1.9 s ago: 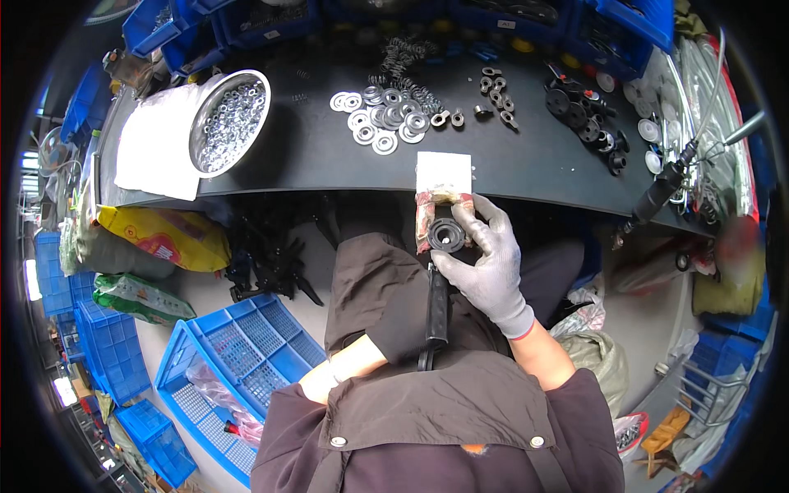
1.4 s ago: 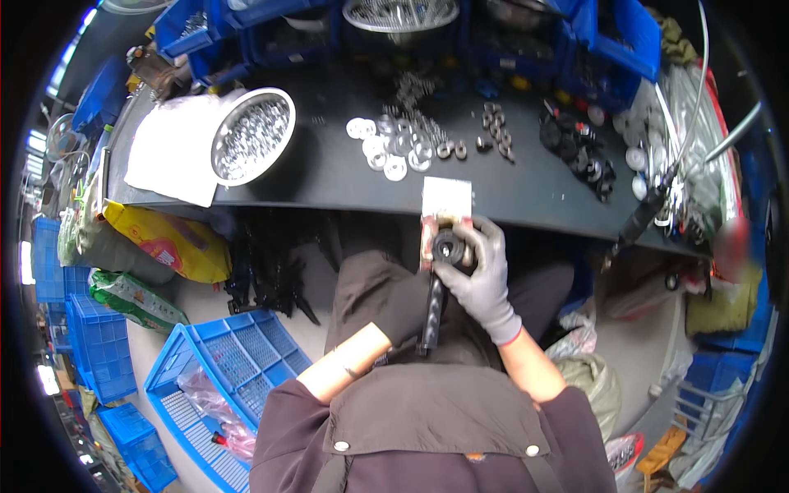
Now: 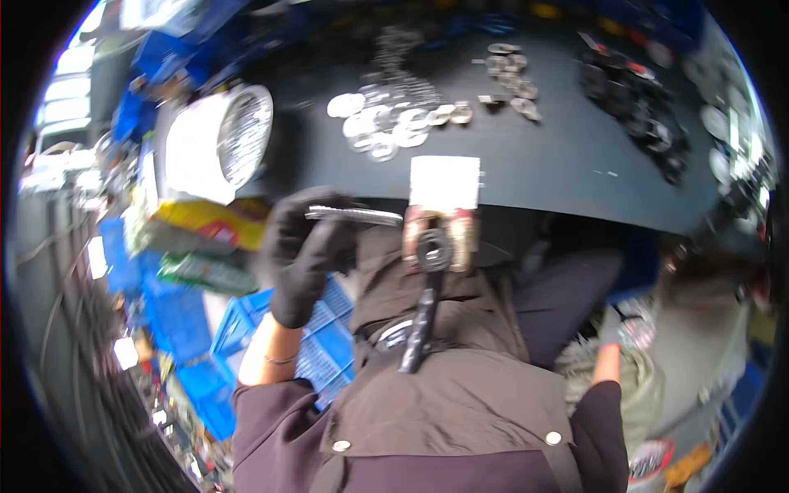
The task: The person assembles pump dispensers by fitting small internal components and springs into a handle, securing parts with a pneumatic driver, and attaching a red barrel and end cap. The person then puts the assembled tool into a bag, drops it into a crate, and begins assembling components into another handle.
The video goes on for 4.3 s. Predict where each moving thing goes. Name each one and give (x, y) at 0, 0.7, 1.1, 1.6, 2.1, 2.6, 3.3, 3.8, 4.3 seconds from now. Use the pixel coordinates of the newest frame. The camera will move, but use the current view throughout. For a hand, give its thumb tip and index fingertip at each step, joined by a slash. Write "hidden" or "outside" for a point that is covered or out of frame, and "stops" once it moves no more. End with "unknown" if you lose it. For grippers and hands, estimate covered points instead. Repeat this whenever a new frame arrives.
long metal spring: (355, 216) (421, 252) (439, 246) stops
black round cap with holes: hidden hidden hidden hidden (655, 277) (565, 153) (573, 151) (571, 154) (539, 170)
left hand: (334, 222)/(333, 195) (416, 264)/(418, 241) (430, 259)/(432, 232) (434, 247)/(434, 230) (379, 126)/(365, 102) (384, 56)/(373, 40) (358, 138)/(355, 118) (357, 155)/(338, 125) (459, 263)/(455, 208)
right hand: (601, 303)/(594, 299) (585, 303)/(578, 296) (586, 310)/(581, 302) (616, 329)/(630, 324) (644, 294)/(662, 272) (554, 170)/(562, 137) (555, 171)/(563, 146) (557, 178)/(572, 152) (534, 217)/(532, 199)

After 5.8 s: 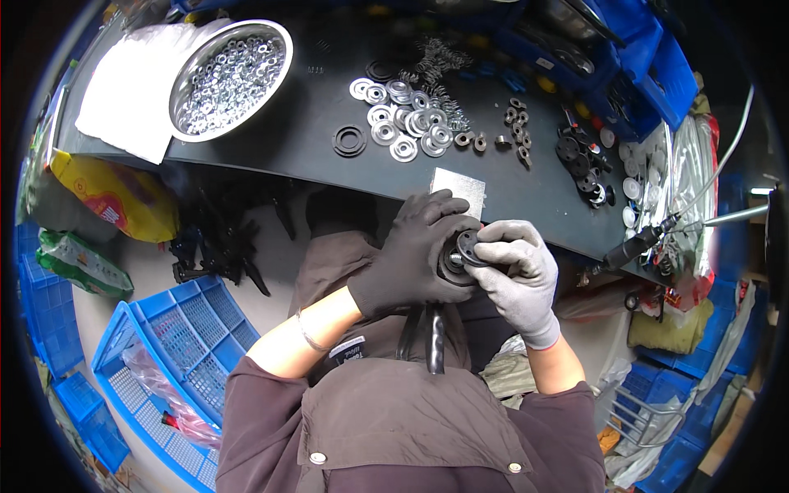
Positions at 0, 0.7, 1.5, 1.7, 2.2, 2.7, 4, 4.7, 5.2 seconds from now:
black pneumatic driver: (631, 249) (631, 249) (631, 249) (631, 249) (631, 249) (631, 249) (617, 293) (606, 283) (591, 269)
left hand: (467, 289)/(478, 225) (479, 288)/(480, 229) (471, 293)/(478, 230) (472, 291)/(477, 230) (448, 297)/(458, 238) (428, 310)/(453, 279) (449, 305)/(465, 277) (450, 312)/(462, 279) (451, 314)/(465, 282)
right hand: (475, 270)/(480, 253) (482, 285)/(477, 262) (468, 292)/(465, 268) (472, 286)/(465, 269) (463, 279)/(462, 264) (492, 259)/(463, 262) (615, 307)/(647, 223) (586, 300)/(614, 214) (570, 315)/(591, 210)

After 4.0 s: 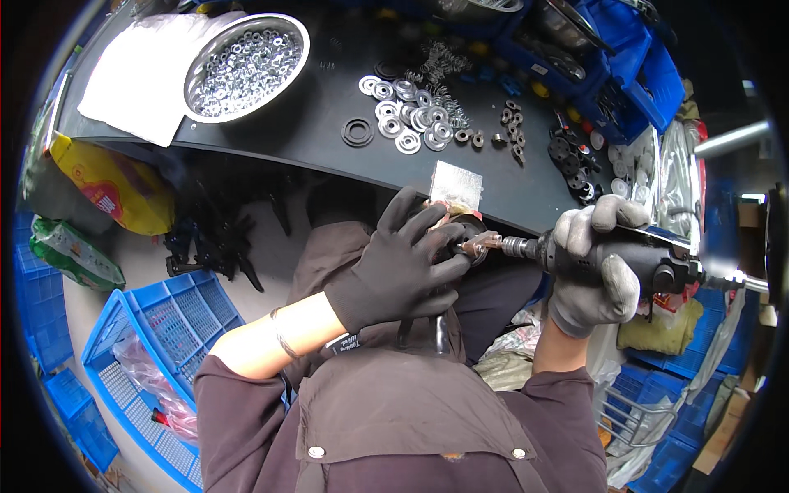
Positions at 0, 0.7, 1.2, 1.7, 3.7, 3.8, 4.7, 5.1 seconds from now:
black round cap with holes: (464, 240) (465, 244) (470, 247) (465, 253) (463, 246) (464, 246) (455, 239) (444, 238)
black pneumatic driver: (610, 261) (602, 252) (593, 238) (590, 226) (591, 240) (591, 239) (580, 225) (613, 286)
left hand: (449, 291)/(465, 263) (451, 297)/(463, 265) (452, 299)/(466, 268) (470, 284)/(480, 219) (470, 278)/(476, 218) (469, 277)/(476, 218) (467, 278)/(476, 217) (466, 272)/(466, 208)
right hand: (608, 279)/(633, 203) (582, 268)/(604, 194) (571, 276)/(583, 188) (547, 241)/(559, 166) (555, 231)/(562, 182) (556, 228)/(564, 179) (532, 215)/(550, 176) (595, 268)/(611, 253)

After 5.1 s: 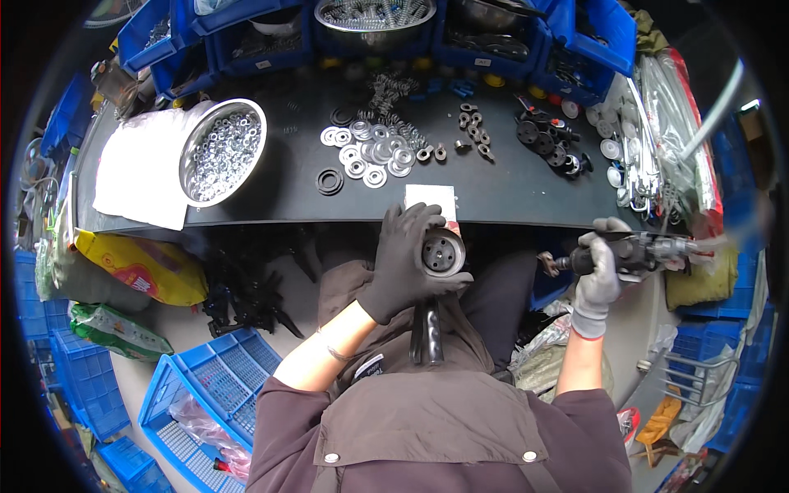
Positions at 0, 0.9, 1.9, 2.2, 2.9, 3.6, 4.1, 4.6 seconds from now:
black pneumatic driver: (623, 253) (622, 222) stops
left hand: (462, 281)/(443, 221) (453, 282)/(447, 225) (451, 284)/(445, 238) (445, 275)/(439, 221) (233, 142)/(227, 140) (437, 259)/(459, 237) (428, 260)/(442, 232) (449, 275)/(463, 242)

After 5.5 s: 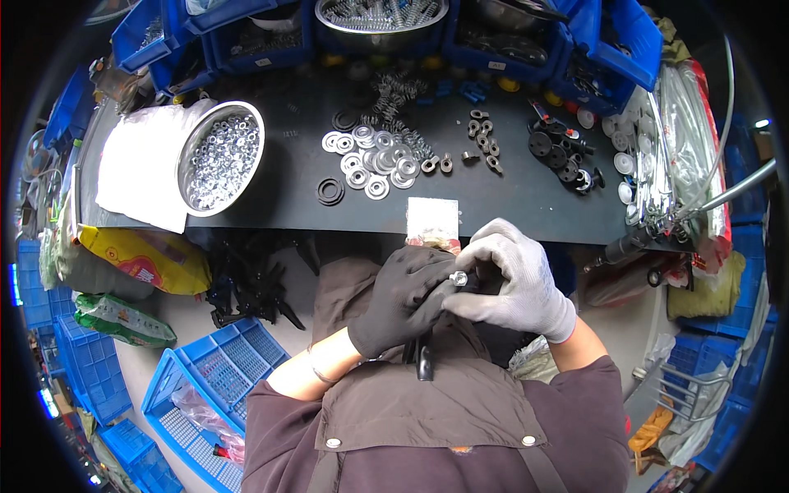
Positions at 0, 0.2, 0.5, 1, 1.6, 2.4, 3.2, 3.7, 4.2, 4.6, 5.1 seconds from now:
right hand: (456, 299)/(463, 271) (488, 308)/(492, 291) (466, 294)/(472, 263) (466, 293)/(464, 270) (462, 295)/(460, 273) (473, 292)/(459, 275) (464, 319)/(452, 257) (459, 287)/(465, 268) (470, 292)/(448, 275) (469, 289)/(447, 275) (460, 295)/(462, 267)

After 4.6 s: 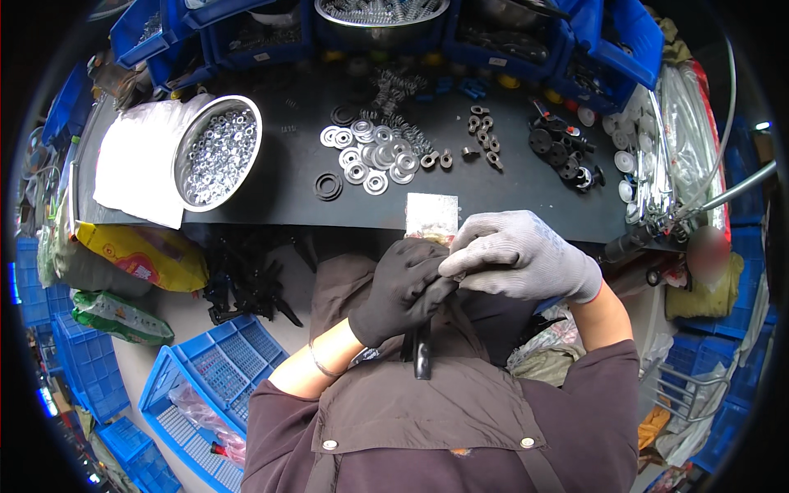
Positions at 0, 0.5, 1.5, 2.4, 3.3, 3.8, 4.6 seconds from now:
large silver washer: hidden hidden hidden (371, 169) (429, 276) (440, 267) (440, 267)
white plastic disc: hidden hidden hidden (642, 197) (627, 192) (586, 162) (619, 161)
left hand: (451, 286)/(455, 264) (451, 286)/(458, 265) (452, 279)/(463, 258) (374, 185)/(368, 174) (420, 298)/(444, 290) (423, 295)/(444, 285) (229, 155)/(225, 151)
right hand: (469, 285)/(446, 271) (459, 292)/(462, 264) (509, 316)/(470, 247) (552, 239)/(518, 272) (612, 187)/(627, 183) (594, 164)/(595, 155) (595, 165)/(604, 166)

